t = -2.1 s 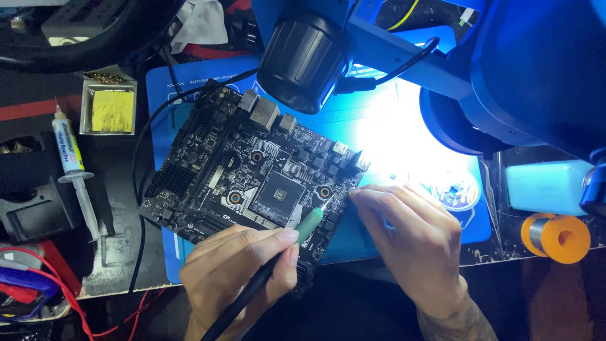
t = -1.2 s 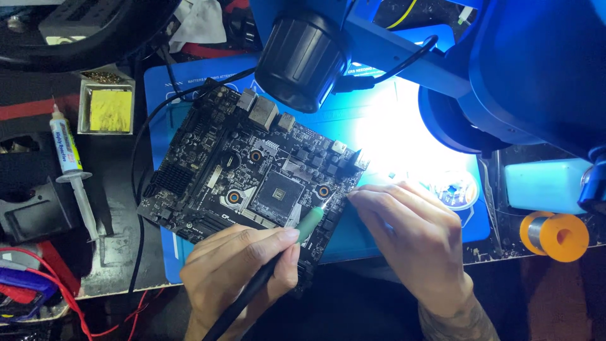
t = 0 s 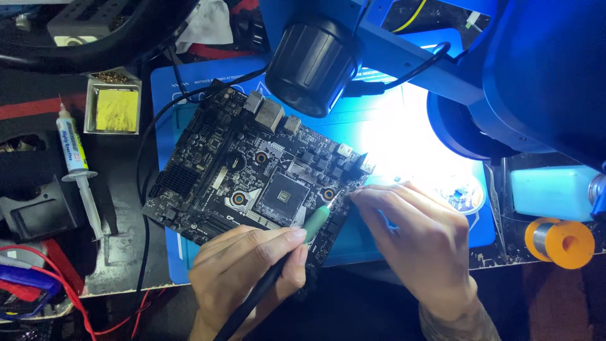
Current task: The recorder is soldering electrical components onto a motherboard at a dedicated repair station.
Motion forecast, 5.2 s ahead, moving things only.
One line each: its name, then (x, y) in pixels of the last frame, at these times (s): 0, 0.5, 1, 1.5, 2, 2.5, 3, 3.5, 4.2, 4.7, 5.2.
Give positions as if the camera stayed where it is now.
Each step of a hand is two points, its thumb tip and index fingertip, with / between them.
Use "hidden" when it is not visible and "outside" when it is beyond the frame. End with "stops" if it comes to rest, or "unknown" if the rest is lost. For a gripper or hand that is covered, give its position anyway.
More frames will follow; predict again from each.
left hand: (303, 246)/(296, 230) (300, 246)/(294, 230) (304, 253)/(298, 237) (305, 256)/(304, 242) (301, 253)/(296, 238) (296, 251)/(292, 234) (298, 250)/(292, 231) (300, 247)/(293, 231) (302, 249)/(295, 231) stops

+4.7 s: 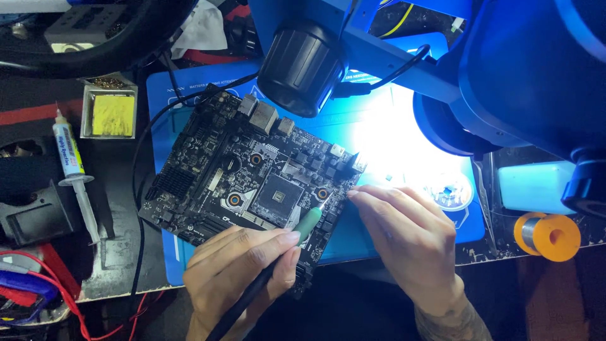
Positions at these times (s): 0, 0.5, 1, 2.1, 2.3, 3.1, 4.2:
left hand: (297, 250)/(292, 234) (298, 249)/(294, 233) (302, 252)/(295, 237) (302, 254)/(299, 238) (306, 252)/(297, 237) (303, 258)/(302, 242) (296, 260)/(296, 246)
right hand: (358, 207)/(355, 192) (358, 207)/(355, 192) (365, 201)/(368, 193) stops

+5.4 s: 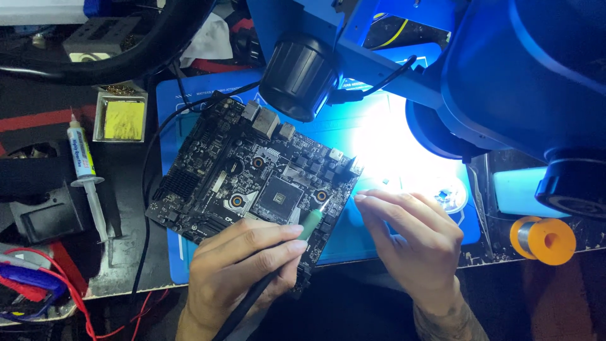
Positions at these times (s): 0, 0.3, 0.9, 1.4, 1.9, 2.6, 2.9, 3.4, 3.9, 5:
soldering iron with green grip: (275, 270) (250, 268) (30, 228) (52, 163) outside (35, 136) (36, 123) (50, 131) hidden hidden
light blue solvent dispenser bottle with metal flip lid: (532, 192) (532, 192) (532, 192) (532, 192) (532, 192) (532, 192) (532, 192) (532, 192) (532, 192) (512, 200)
left hand: (300, 258)/(300, 243) (281, 253)/(273, 239) (45, 188)/(7, 163) (39, 138)/(36, 111) outside (44, 99)/(15, 78) (68, 94)/(45, 89) (98, 130)/(70, 110) outside (528, 212)/(515, 209)
right hand: (360, 205)/(362, 197) (357, 205)/(357, 195) (196, 225)/(171, 189) (145, 184)/(128, 148) (161, 170)/(150, 156) (116, 231)/(130, 205) (125, 253)/(129, 221) (146, 242)/(150, 207) outside outside

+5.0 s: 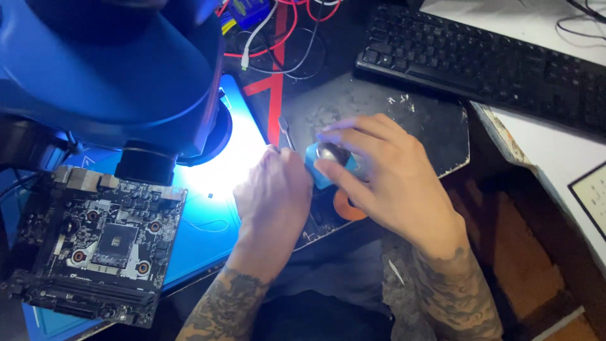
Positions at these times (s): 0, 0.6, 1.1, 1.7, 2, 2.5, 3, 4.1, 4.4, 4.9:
small black cleaning brush: (287, 137) (296, 138) (299, 148) (303, 167) (307, 182) (296, 173) (289, 182) (24, 255) (51, 232) (38, 240)
light blue solvent dispenser bottle with metal flip lid: (326, 163) (318, 161) (314, 160) (338, 174) (330, 175) (332, 164) stops
left hand: (300, 171)/(290, 172) (298, 148)/(282, 141) (302, 139)/(294, 137) (317, 167)/(316, 131) (284, 225)/(299, 184) (281, 216)/(292, 176) (291, 214)/(293, 179) (95, 278)/(99, 238) (114, 257)/(119, 229) (109, 261)/(115, 237)
right hand: (324, 163)/(326, 135) (328, 162)/(323, 138) (343, 178)/(317, 131) (367, 136)/(353, 116) (362, 175)/(359, 150) (339, 192)/(351, 148) (336, 199)/(356, 152) (186, 235)/(183, 218) (204, 208)/(198, 200) (220, 174)/(220, 167)

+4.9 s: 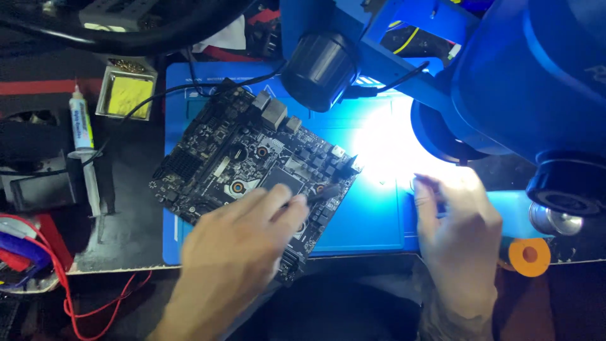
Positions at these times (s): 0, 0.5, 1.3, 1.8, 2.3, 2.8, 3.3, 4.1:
small black cleaning brush: (309, 199) (349, 235) (566, 238) (560, 223) (556, 224) (420, 211) (314, 201) (317, 194)
left hand: (284, 222)/(298, 199) (295, 279)/(335, 233) (519, 259)/(550, 238) (511, 247)/(547, 225) (500, 254)/(545, 227) (286, 228)/(301, 205) (283, 228)/(304, 199) (288, 217)/(302, 199)
right hand: (422, 180)/(428, 173) (427, 227)/(427, 196) (506, 248)/(575, 223) (503, 247)/(563, 222) (509, 253)/(582, 229) (374, 266)/(382, 252) (344, 248)/(340, 231) (342, 249)/(339, 234)

